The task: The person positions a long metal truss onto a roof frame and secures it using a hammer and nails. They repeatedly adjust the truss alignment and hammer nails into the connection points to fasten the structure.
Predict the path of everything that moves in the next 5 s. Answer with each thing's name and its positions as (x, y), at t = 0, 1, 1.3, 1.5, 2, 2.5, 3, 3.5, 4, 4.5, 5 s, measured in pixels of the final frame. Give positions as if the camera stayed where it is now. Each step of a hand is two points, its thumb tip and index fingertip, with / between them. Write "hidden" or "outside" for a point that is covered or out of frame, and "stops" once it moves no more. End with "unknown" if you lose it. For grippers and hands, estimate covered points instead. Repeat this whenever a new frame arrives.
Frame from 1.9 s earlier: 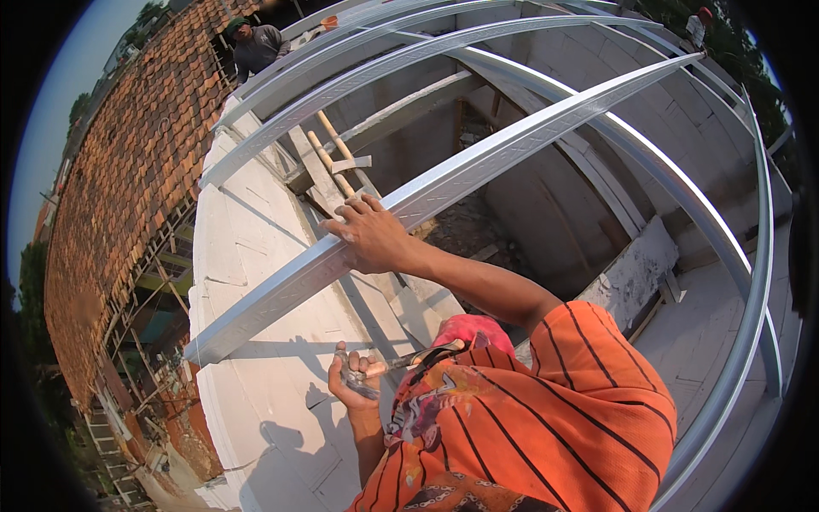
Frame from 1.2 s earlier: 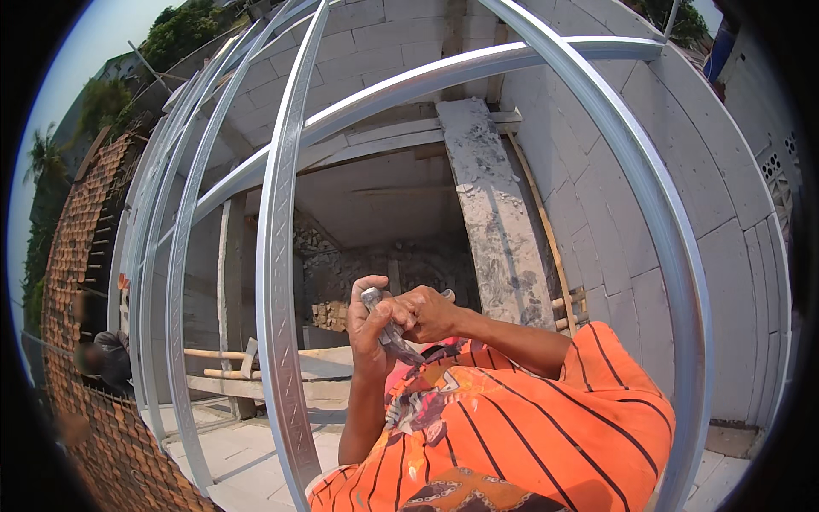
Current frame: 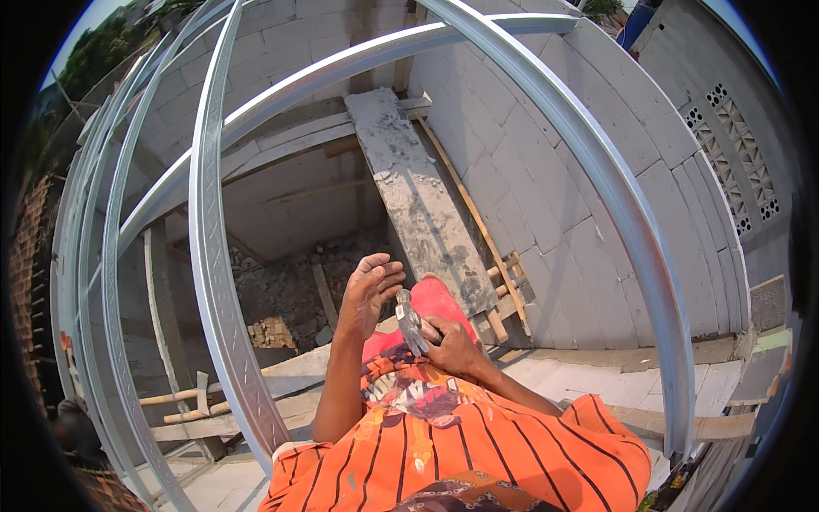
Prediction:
claw hammer: (415, 328) (446, 292) (406, 277) (370, 247) (409, 258) (413, 311) (421, 320) stops
left hand: (378, 266)/(384, 256) (405, 297)/(409, 291) (361, 281)/(363, 273) (329, 233)/(334, 221) (220, 155)/(182, 146) (220, 226)/(207, 220) (223, 222)/(199, 218) stops
right hand: (420, 340)/(418, 327) (436, 259)/(434, 260) (417, 210)/(413, 208) (396, 252)/(382, 239) (408, 276)/(418, 277) (409, 321)/(414, 328) (414, 324)/(420, 331) (416, 326)/(421, 332) (421, 331)/(426, 337) (415, 328)/(418, 335) (420, 331)/(422, 341)

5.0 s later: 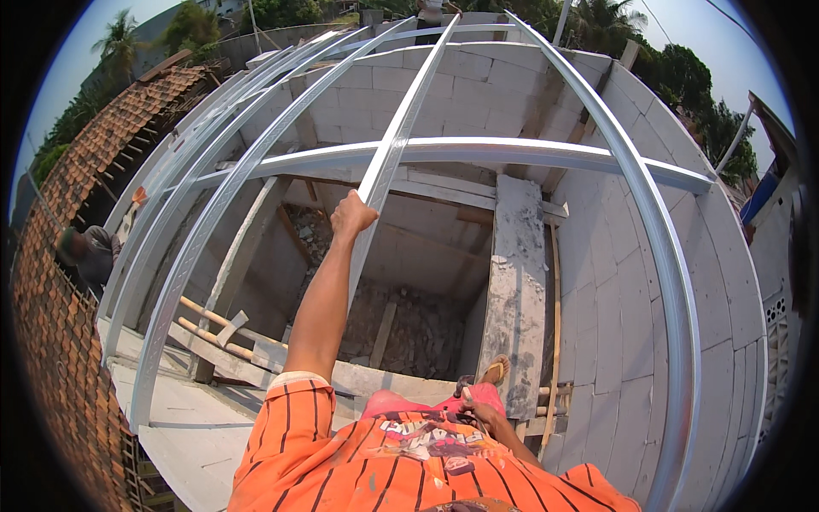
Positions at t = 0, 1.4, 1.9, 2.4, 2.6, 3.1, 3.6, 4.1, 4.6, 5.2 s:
claw hammer: (467, 396) (464, 396) (464, 397) (464, 396) (465, 396) (465, 400) (468, 405) (490, 441) (479, 488) outside
long silver metal truss beam: (655, 218) (655, 218) (655, 218) (655, 218) (655, 218) (655, 218) (655, 218) (655, 218) (655, 218) (689, 501)
right hand: (464, 400)/(460, 409) (460, 401)/(458, 411) (460, 401)/(457, 410) (460, 401)/(457, 407) (460, 400)/(457, 407) (457, 402)/(456, 407) (462, 407)/(461, 415) (497, 424)/(489, 429) (492, 481)/(481, 479) outside

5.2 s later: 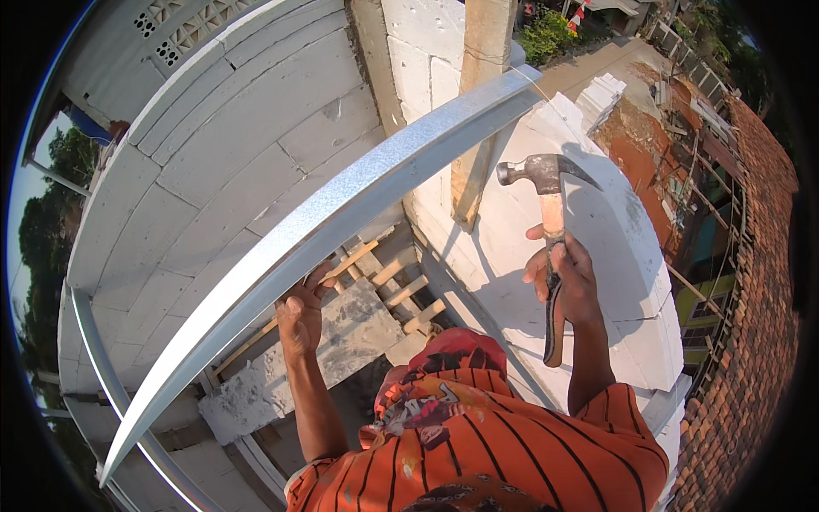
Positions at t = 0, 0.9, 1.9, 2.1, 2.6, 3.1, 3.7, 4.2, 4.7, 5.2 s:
claw hammer: (554, 237) (592, 92) (575, 83) (583, 44) (580, 76) (629, 67) (588, 66) (572, 80) (578, 73) (615, 83)
long silver metal truss beam: (301, 237) (333, 227) (332, 227) (333, 226) (330, 226) (327, 217) (324, 220) stops
left hand: (295, 302)/(300, 254) (330, 256)/(340, 239) (330, 250)/(342, 241) (334, 250)/(346, 241) (331, 246)/(343, 241) (329, 245)/(341, 243) (329, 241)/(339, 239) (329, 245)/(339, 241) (326, 246)/(335, 242) (321, 246)/(329, 244)
right hand: (562, 242)/(536, 233) (591, 89)/(585, 76) (578, 77)/(570, 60) (583, 53)/(585, 56) (582, 68)/(583, 67) (594, 67)/(594, 68) (594, 77)/(594, 78) (590, 79)/(591, 81) (594, 79)/(595, 81) (598, 83)/(599, 85)

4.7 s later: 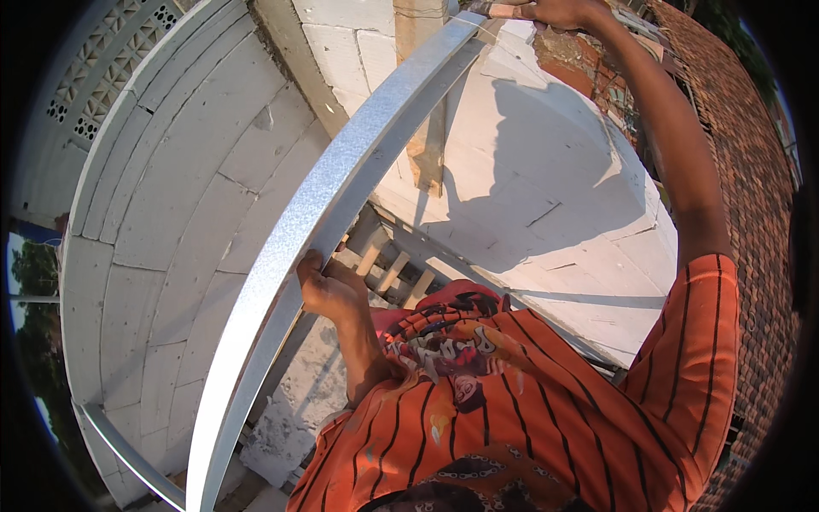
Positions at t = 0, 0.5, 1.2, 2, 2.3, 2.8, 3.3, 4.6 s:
claw hammer: (517, 12) (558, 14) (537, 8) (534, 4) (534, 2) (533, 15) (524, 22) (514, 21)
right hand: (536, 14)/(536, 15) (541, 17)/(542, 18) (545, 14)/(545, 17) (550, 17)/(551, 21) (551, 17)/(553, 21) (549, 13)/(550, 17) (544, 9)/(544, 14) (538, 18)/(539, 20)

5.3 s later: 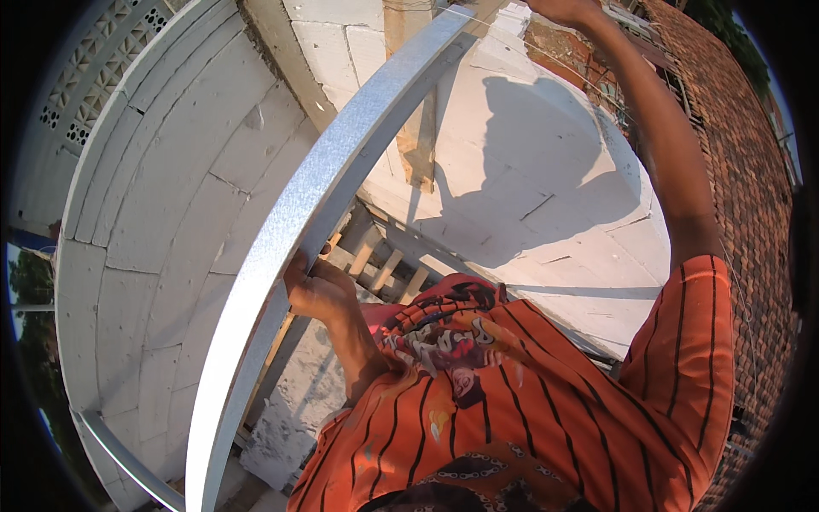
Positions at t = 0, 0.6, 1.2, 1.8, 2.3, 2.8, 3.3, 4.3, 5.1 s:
claw hammer: (509, 6) outside outside (502, 16) (525, 8) (500, 12) (497, 17) (511, 1) (546, 11)
right hand: (524, 13)/(523, 15) (525, 6)/(524, 8) (526, 2)/(524, 3) (521, 6)/(519, 7) (527, 9)/(524, 9) (519, 10)/(516, 9) (516, 5)/(514, 4) (518, 0)/outside (547, 11)/outside

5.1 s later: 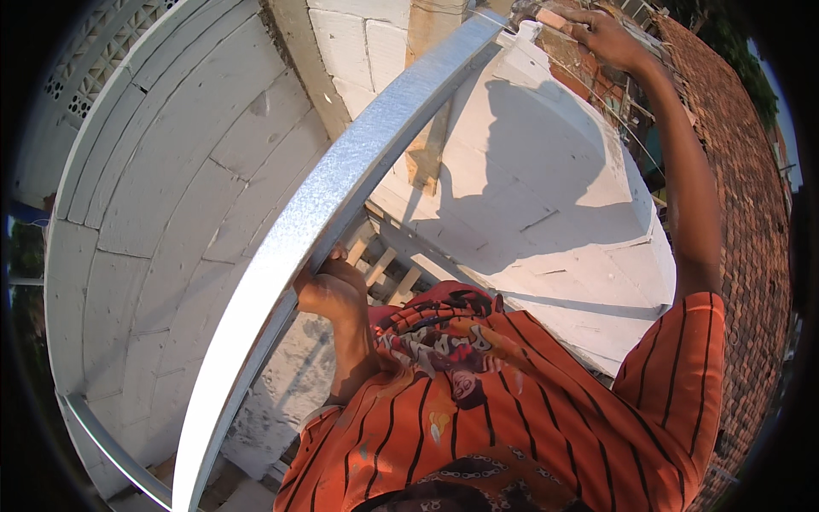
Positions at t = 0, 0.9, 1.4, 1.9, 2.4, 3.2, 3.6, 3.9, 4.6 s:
claw hammer: (566, 27) (558, 20) (631, 10) (420, 289) (406, 265) outside (546, 5) (555, 7) (591, 111)
long silver metal truss beam: (294, 243) (304, 225) (303, 237) (202, 444) (266, 300) (317, 214) (320, 211) (320, 210) (318, 216)
left hand: (296, 251)/(303, 244) (321, 235)/(329, 237) (343, 240)/(348, 233) (314, 389)/(313, 393) (368, 187)/(333, 110) (428, 140)/(424, 92) (429, 140)/(427, 92) (429, 138)/(426, 95) (426, 137)/(419, 99)
right hand: (566, 27)/(559, 13) (572, 25)/(570, 23) (617, 31)/(606, 5) (428, 306)/(436, 296) (415, 278)/(413, 263) outside (556, 27)/(550, 7) (561, 34)/(558, 15) (564, 106)/(581, 80)

